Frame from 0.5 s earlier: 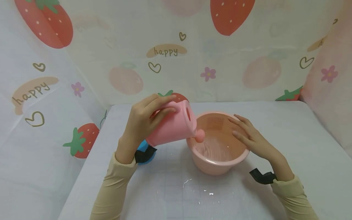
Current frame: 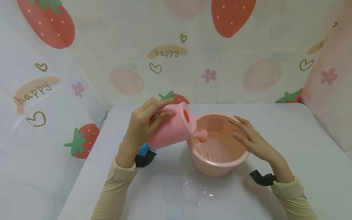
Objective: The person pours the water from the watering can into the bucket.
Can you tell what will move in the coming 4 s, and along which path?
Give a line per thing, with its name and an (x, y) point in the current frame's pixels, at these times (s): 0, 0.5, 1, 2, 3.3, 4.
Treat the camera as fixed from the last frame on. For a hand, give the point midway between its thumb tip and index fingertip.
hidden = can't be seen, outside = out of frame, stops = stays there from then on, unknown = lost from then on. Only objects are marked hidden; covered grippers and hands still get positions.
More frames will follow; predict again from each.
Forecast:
pink watering can: (172, 127) (170, 129) (168, 131) (163, 133) (124, 118) (110, 119)
left hand: (169, 109) (164, 114) (160, 119) (149, 120) (104, 114) (91, 118)

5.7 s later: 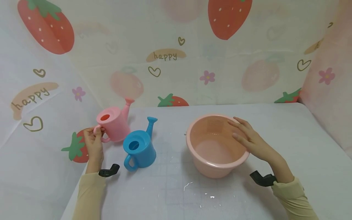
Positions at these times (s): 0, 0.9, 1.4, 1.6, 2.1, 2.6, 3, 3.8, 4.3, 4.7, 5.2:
left hand: (100, 126) (101, 127) (102, 127) (101, 129) (101, 136) (105, 141) (111, 145) (122, 153) (129, 155) stops

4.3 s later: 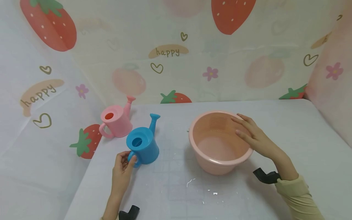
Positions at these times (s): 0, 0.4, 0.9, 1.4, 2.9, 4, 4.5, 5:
blue watering can: (143, 145) (143, 146) (143, 145) (142, 146) (137, 141) (155, 143) (160, 144) (163, 143)
left hand: (133, 151) (134, 151) (134, 151) (132, 152) (123, 146) (136, 143) (141, 142) (144, 139)

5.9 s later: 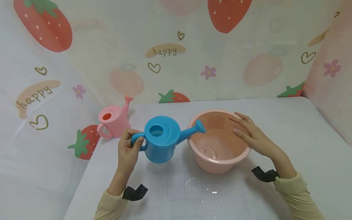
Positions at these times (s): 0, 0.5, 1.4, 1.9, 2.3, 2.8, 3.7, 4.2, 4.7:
blue watering can: (162, 139) (162, 138) (162, 137) (163, 136) (163, 135) (164, 135) stops
left hand: (141, 133) (142, 131) (143, 129) (144, 128) (144, 127) (144, 126) (145, 124) stops

